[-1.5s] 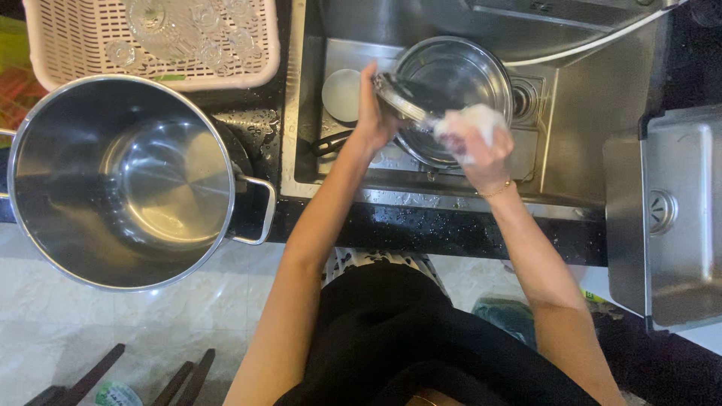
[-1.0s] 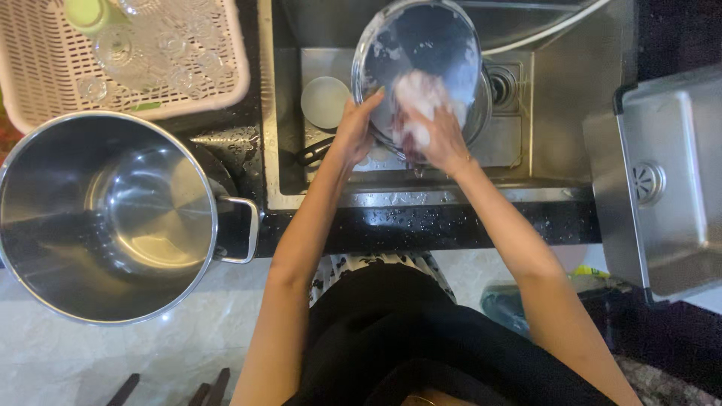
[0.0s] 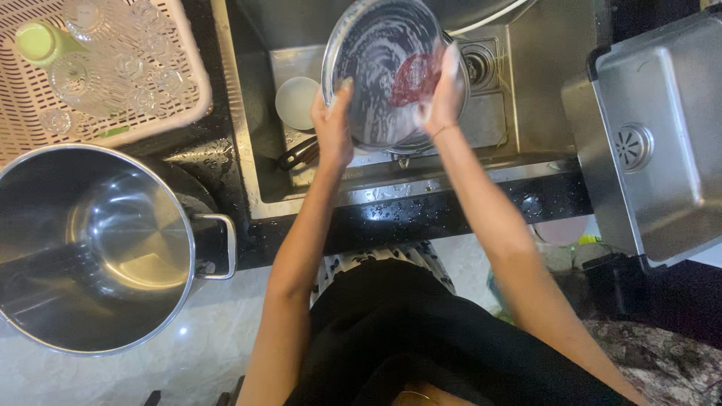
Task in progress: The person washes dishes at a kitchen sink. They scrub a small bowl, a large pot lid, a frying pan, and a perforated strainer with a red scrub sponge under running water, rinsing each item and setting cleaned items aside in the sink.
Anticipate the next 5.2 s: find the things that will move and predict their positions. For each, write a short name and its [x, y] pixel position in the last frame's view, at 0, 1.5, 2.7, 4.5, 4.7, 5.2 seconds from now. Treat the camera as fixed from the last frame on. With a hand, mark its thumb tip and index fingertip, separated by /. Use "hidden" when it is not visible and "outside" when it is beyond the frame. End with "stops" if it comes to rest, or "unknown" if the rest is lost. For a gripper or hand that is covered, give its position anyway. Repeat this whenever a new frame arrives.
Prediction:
small round steel lid: [385, 73] [301, 78] [287, 77] stops
large shallow steel bowl: [434, 107] [402, 82] [408, 83] [403, 74] [389, 61] [389, 66]
red soapy scrubber: [420, 79] [380, 117] [423, 18] hidden [436, 90] [444, 105]
left hand: [349, 85]/[348, 73] [309, 72]/[275, 58] [330, 92]/[337, 82] [315, 77]/[320, 64] [318, 83]/[312, 62] [336, 95]/[326, 80]
right hand: [453, 51]/[430, 46] [381, 124]/[385, 112] [401, 36]/[407, 2] unknown

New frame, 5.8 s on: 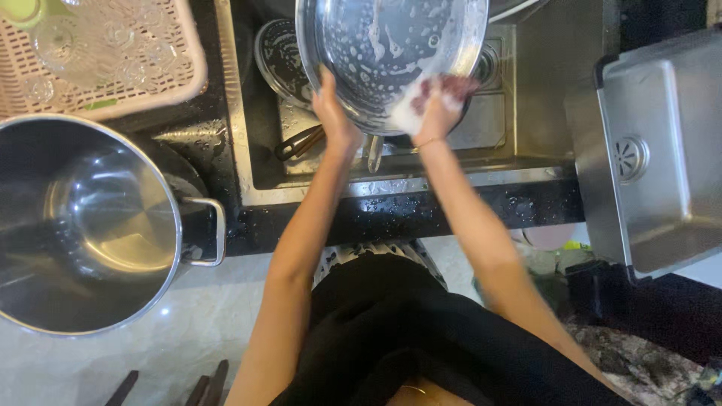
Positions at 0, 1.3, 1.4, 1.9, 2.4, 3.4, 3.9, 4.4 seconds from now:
large shallow steel bowl: [390, 47] [374, 66] [374, 68] [411, 62] [404, 66] [410, 67] [399, 87] [370, 34]
red soapy scrubber: [435, 99] [415, 101] [398, 127] [486, 96] [493, 92] [357, 92] [448, 4] [401, 128]
left hand: [326, 70]/[331, 63] [323, 95]/[326, 83] [324, 91]/[328, 79] [318, 52]/[329, 43] [319, 49]/[338, 43] [343, 71]/[355, 66] [328, 82]/[331, 97] [316, 107]/[321, 108]
right hand: [435, 71]/[444, 70] [403, 111]/[402, 93] [391, 147]/[386, 115] [465, 90]/[470, 80] [504, 66]/[496, 65] [349, 100]/[353, 60] outside [365, 110]/[380, 84]

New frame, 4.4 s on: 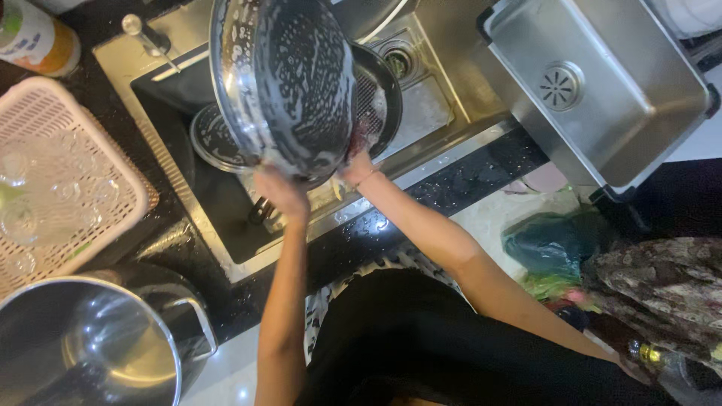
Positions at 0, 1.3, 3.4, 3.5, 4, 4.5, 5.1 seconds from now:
large shallow steel bowl: [284, 85] [311, 119] hidden [419, 27] stops
red soapy scrubber: [354, 147] [330, 48] hidden [371, 50] [345, 119] [411, 90] [417, 94]
steel ladle: hidden hidden [326, 136] [333, 129] [343, 142] [321, 112] [369, 126]
left hand: [267, 166]/[274, 164] [250, 137]/[269, 121] [330, 154]/[332, 160] [336, 151]/[342, 154] [345, 148]/[351, 159] [323, 124]/[321, 129] [370, 141]/[362, 146]
right hand: [314, 146]/[318, 118] [325, 20]/[328, 26] unknown

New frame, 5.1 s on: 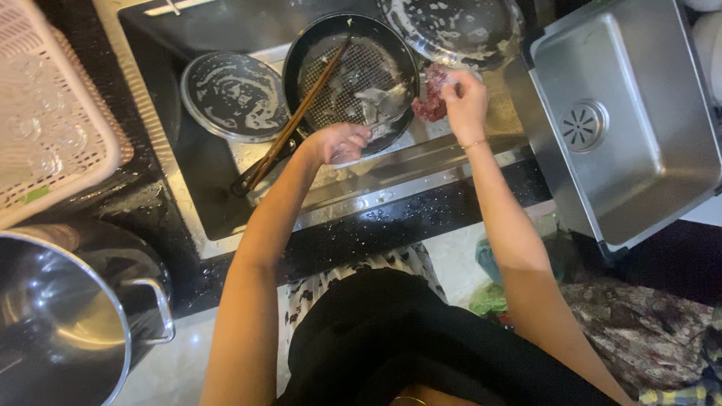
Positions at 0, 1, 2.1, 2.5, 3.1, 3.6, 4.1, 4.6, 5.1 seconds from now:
red soapy scrubber: [434, 92] [387, 61] [365, 100] [396, 65] [364, 99] [345, 140] [357, 137] [346, 73] [341, 58]
steel ladle: [378, 115] [354, 94] [345, 121] [368, 97] [361, 75] [297, 73] [288, 68] [323, 60] [351, 96]
left hand: [375, 130]/[365, 134] [345, 127]/[345, 138] [337, 134]/[332, 136] [355, 135]/[355, 149] [341, 104]/[332, 116] [262, 22]/[264, 33] [309, 73]/[322, 84] [342, 100]/[331, 94] [355, 120]/[348, 117]
right hand: [446, 86]/[447, 80] [378, 48]/[391, 46] [367, 109]/[360, 103] [391, 44]/[397, 49] [353, 79]/[348, 90] [340, 122]/[333, 113] [355, 122]/[349, 114] [339, 98]/[341, 73] [351, 39]/[342, 34]

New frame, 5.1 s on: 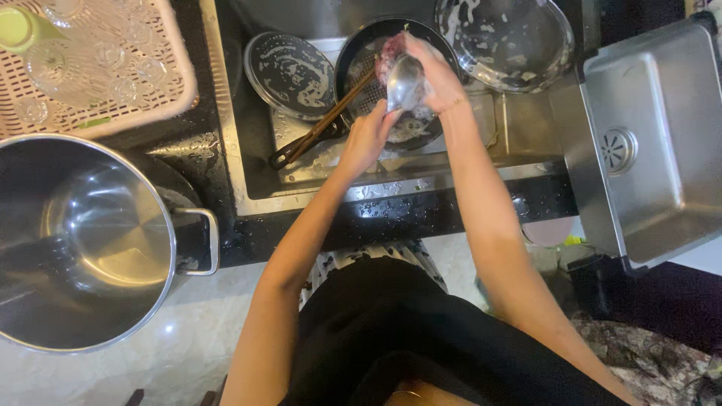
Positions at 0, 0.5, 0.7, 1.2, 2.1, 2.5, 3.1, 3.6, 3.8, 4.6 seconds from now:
red soapy scrubber: [394, 56] [432, 83] [446, 69] [407, 82] [388, 78] [379, 99] [412, 109] [411, 111] [394, 103] [452, 54]
steel ladle: [402, 90] [415, 106] [414, 104] [401, 110] [387, 85] [357, 72] [331, 67] stops
long wooden chopsticks: [341, 104] [341, 104] [341, 104] [341, 104] [341, 104] [341, 104] [341, 104] [360, 94] [402, 81] [410, 111]
left hand: [397, 116]/[390, 112] [398, 129]/[393, 131] [403, 128]/[405, 133] [397, 122]/[401, 126] [389, 104]/[393, 121] [358, 94]/[354, 98] [321, 99]/[316, 79] [348, 111]/[345, 111] [385, 130]/[383, 134] [390, 156]/[385, 168]
right hand: [408, 40]/[399, 36] [433, 47]/[419, 64] [450, 48]/[437, 56] [392, 96]/[391, 83] [402, 57]/[383, 59] [379, 79]/[375, 80] [425, 88]/[407, 92] [425, 89]/[408, 83] [389, 90]/[391, 84] [476, 6]/[443, 31]

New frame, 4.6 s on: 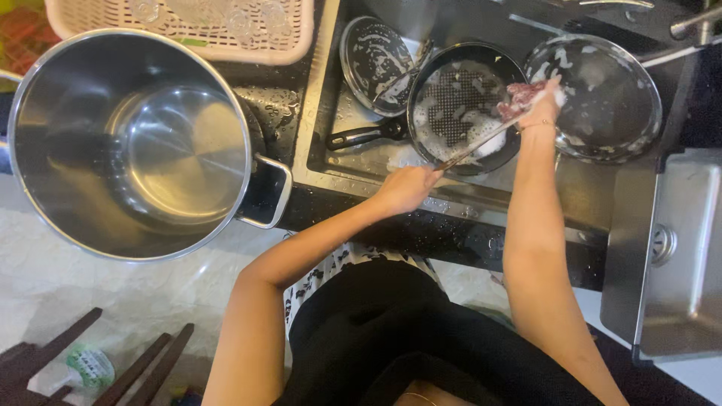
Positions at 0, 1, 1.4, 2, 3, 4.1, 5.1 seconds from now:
red soapy scrubber: [526, 99] [454, 130] [526, 137] [519, 146] [608, 103] [488, 131] [500, 107]
long wooden chopsticks: [483, 140] [493, 116] [476, 156] [431, 180] stops
black frying pan: [468, 107] [468, 107] [468, 107] [464, 108] [487, 104] [474, 117] [465, 127]
left hand: [437, 173]/[426, 183] [428, 142]/[415, 154] [408, 170]/[397, 168] [377, 152]/[365, 140] [377, 96]/[377, 99] [360, 98]/[365, 93] [355, 153]/[348, 141]
right hand: [567, 64]/[526, 75] [455, 109]/[465, 107] [545, 111]/[536, 116] [508, 135]/[516, 131] [585, 106]/[610, 78] [478, 141]/[489, 121] [484, 105]/[483, 106]

